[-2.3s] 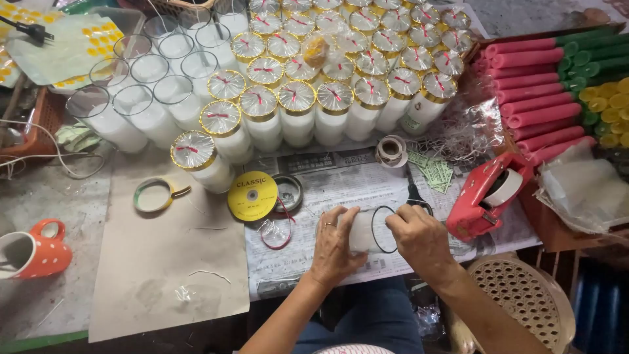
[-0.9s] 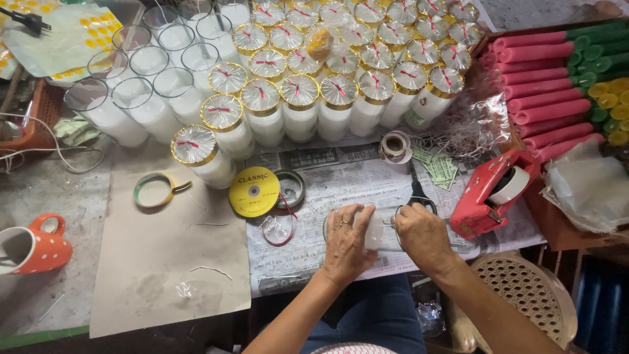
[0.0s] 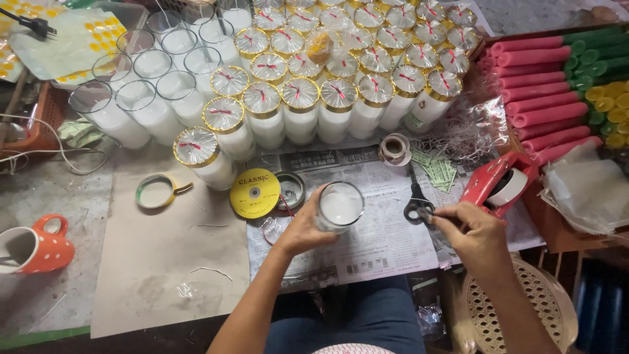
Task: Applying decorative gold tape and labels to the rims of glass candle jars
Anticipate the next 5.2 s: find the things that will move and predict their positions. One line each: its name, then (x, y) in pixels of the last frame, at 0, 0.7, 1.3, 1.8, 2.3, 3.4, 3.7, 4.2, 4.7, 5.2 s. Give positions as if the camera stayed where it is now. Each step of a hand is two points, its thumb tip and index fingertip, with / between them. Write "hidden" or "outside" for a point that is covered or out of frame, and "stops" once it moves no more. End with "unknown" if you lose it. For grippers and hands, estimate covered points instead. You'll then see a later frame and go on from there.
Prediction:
glass jar with white candle: (338, 207) (338, 212) (366, 219) (365, 226) (366, 227) (367, 228) (367, 229) (366, 231) (314, 255) (320, 239)
razor blade: (426, 213) (423, 221) (385, 208) (383, 212) (381, 215) (382, 229) (378, 231) (376, 237) (442, 239) (406, 230)
left hand: (339, 240)/(332, 184) (349, 240)/(307, 189) (352, 248)/(354, 195) (351, 257)/(358, 203) (349, 256)/(360, 202) (343, 250)/(360, 202) (341, 251)/(359, 204) (340, 251)/(359, 207) (304, 243)/(324, 244) (302, 217)/(332, 218)
right hand: (430, 226)/(432, 221) (430, 229)/(429, 229) (398, 204)/(396, 214) (392, 207)/(392, 220) (390, 214)/(394, 228) (383, 230)/(380, 227) (377, 233)/(376, 230) (373, 239)/(372, 236) (438, 253)/(438, 237) (415, 227)/(415, 223)

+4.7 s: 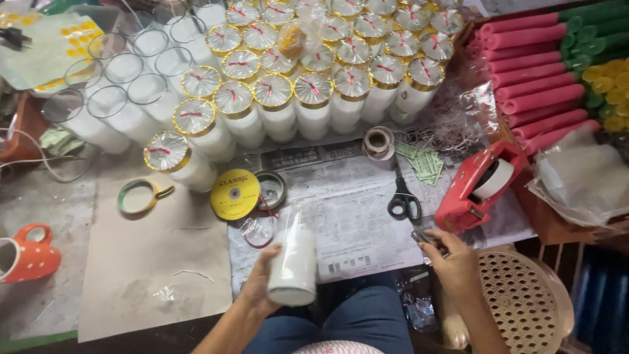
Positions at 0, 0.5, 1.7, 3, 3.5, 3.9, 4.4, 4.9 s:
glass jar with white candle: (293, 258) (297, 242) (330, 203) (352, 193) (351, 194) (341, 190) (346, 192) (340, 194)
razor blade: (424, 237) (388, 230) stops
green paper label: hidden hidden (419, 142) (352, 218) (351, 216) (344, 212) (346, 215) (341, 217)
left hand: (279, 247)/(305, 245) (276, 221)/(311, 219) (345, 226)/(315, 189) (352, 216)/(346, 184) (358, 222)/(345, 188) (348, 214)/(338, 188) (350, 217)/(342, 193) (346, 219)/(337, 191)
right hand: (422, 251)/(423, 235) (401, 223)/(402, 220) (428, 151)/(428, 147) (361, 214)/(365, 215) (360, 213)/(367, 212) (440, 215)/(493, 208) (498, 213)/(497, 211) (494, 205)/(494, 207)

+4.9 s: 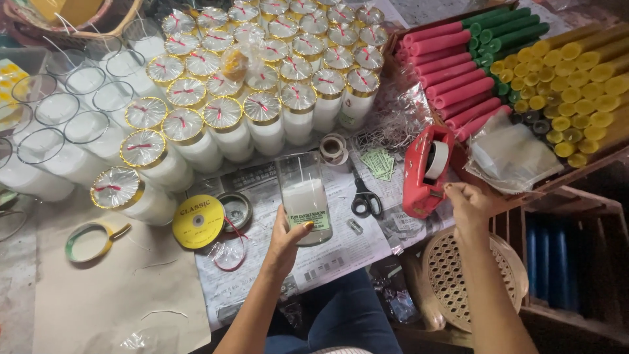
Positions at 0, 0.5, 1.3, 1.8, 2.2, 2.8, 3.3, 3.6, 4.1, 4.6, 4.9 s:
glass jar with white candle: (304, 200) (310, 200) (305, 203) (301, 207) (299, 202) (308, 209) (308, 211) (306, 214) (313, 208) (312, 205) (306, 205)
green paper label: (309, 221) (314, 221) (307, 225) (305, 230) (305, 224) (328, 227) (331, 224) (328, 225) (337, 216) (337, 211) (334, 210)
left hand: (313, 222)/(301, 198) (318, 222)/(304, 197) (316, 226)/(298, 197) (308, 232)/(295, 204) (294, 225)/(295, 200) (318, 238)/(303, 208) (327, 240)/(307, 207) (322, 241)/(294, 211) (332, 234)/(299, 205) (333, 230)/(297, 200) (327, 232)/(294, 200)
right hand: (442, 188)/(443, 189) (411, 210)/(413, 214) (323, 221)/(335, 227) (316, 224)/(345, 222) (323, 241)/(332, 199) (329, 239)/(330, 197) (325, 238)/(327, 199) (428, 193)/(432, 190) (437, 186)/(437, 187) (414, 214)/(415, 216) (362, 231)/(359, 239)

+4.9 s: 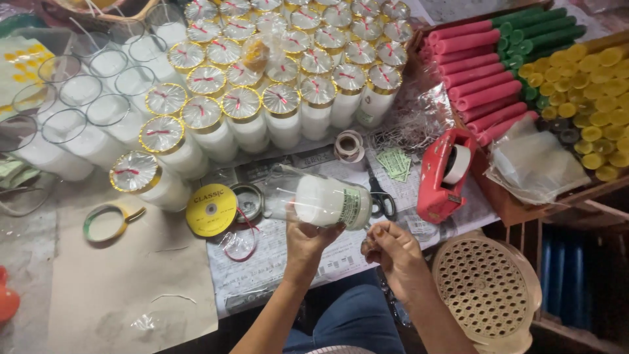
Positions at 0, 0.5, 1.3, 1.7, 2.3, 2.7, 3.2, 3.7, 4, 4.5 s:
glass jar with white candle: (320, 200) (309, 206) (301, 206) (309, 205) stops
green paper label: (350, 206) (350, 205) (329, 211) hidden hidden hidden hidden hidden hidden hidden
small round sticker: hidden hidden hidden hidden hidden hidden hidden (366, 147) (338, 190) (315, 246)
left hand: (342, 228)/(309, 194) (337, 231)/(295, 195) (322, 229)/(285, 191) (317, 234)/(300, 188) (294, 176)/(299, 169) (325, 165)/(324, 163) (330, 161)/(332, 157) (314, 158)/(317, 149) (311, 216)/(322, 203) (311, 254)/(318, 246)
right hand: (376, 229)/(373, 238) (348, 220)/(355, 235) (323, 250)/(335, 244) (354, 219)/(354, 218) (331, 167)/(330, 165) (328, 169)/(329, 172) (333, 159)/(332, 156) (375, 150)/(372, 147) (347, 193)/(342, 190) (326, 249)/(322, 238)

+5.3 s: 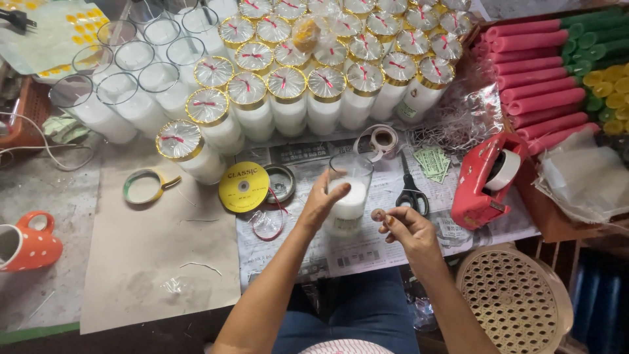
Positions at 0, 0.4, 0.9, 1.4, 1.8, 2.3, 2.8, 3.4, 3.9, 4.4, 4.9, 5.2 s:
glass jar with white candle: (348, 195) (345, 217) (344, 218) (344, 215) (349, 198) stops
green paper label: (346, 224) (348, 242) (348, 242) (347, 241) hidden hidden hidden hidden hidden hidden hidden hidden
small round sticker: (377, 214) (355, 213) (352, 210) (353, 211) hidden hidden hidden hidden hidden hidden hidden hidden
yellow ribbon spool: (244, 186) (244, 186) (244, 186) (244, 186) (244, 186) (246, 183) (202, 218) (196, 221) stops
gold tape roll: (279, 184) (279, 184) (279, 184) (279, 184) (279, 184) (279, 184) (279, 184) (273, 174) (309, 234) (344, 244) (338, 244) (348, 237)
left hand: (353, 190)/(347, 174) (337, 188)/(352, 197) (334, 188)/(346, 195) (337, 190)/(343, 191) (347, 216)/(338, 179) (269, 200)/(247, 186) (232, 228)/(202, 222) (277, 184)/(273, 183) (288, 238)/(303, 227) (291, 258)/(299, 261) (315, 272)/(309, 227) (242, 264)/(248, 246)
right hand: (388, 218)/(384, 216) (363, 212)/(360, 216) (352, 209)/(353, 213) (351, 210)/(369, 204) (334, 224)/(365, 182) (338, 223)/(369, 182) (339, 224)/(369, 184) (354, 237)/(379, 205) (349, 253)/(346, 223) (371, 247)/(364, 234) (361, 247)/(352, 238) (372, 243)/(365, 233)

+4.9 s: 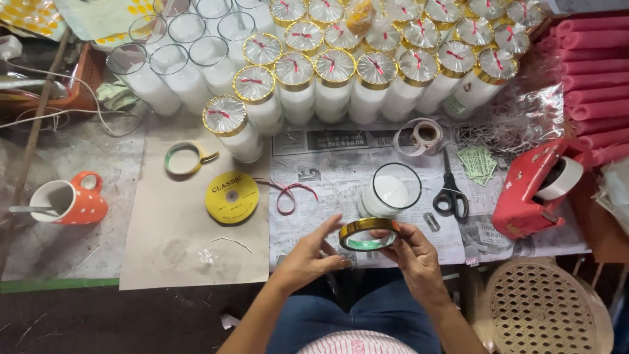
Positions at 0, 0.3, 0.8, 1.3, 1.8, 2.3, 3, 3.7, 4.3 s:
gold tape roll: (370, 235) (381, 229) (357, 243) (361, 246) (355, 240) (354, 240) (352, 243) (347, 247) (350, 243)
left hand: (346, 259)/(342, 214) (271, 243)/(277, 227) (341, 248)/(346, 240) (344, 254)/(351, 233) (333, 241)/(340, 232) (351, 246)/(354, 233) (329, 242)/(336, 235) (343, 252)/(351, 239) (338, 245)/(343, 234)
right hand: (395, 241)/(385, 230) (406, 237)/(399, 226) (373, 254)/(367, 236) (379, 246)/(367, 243) (382, 244)/(370, 236) (361, 241)/(357, 238) (377, 244)/(364, 237) (354, 246)/(351, 243) (375, 242)/(364, 236)

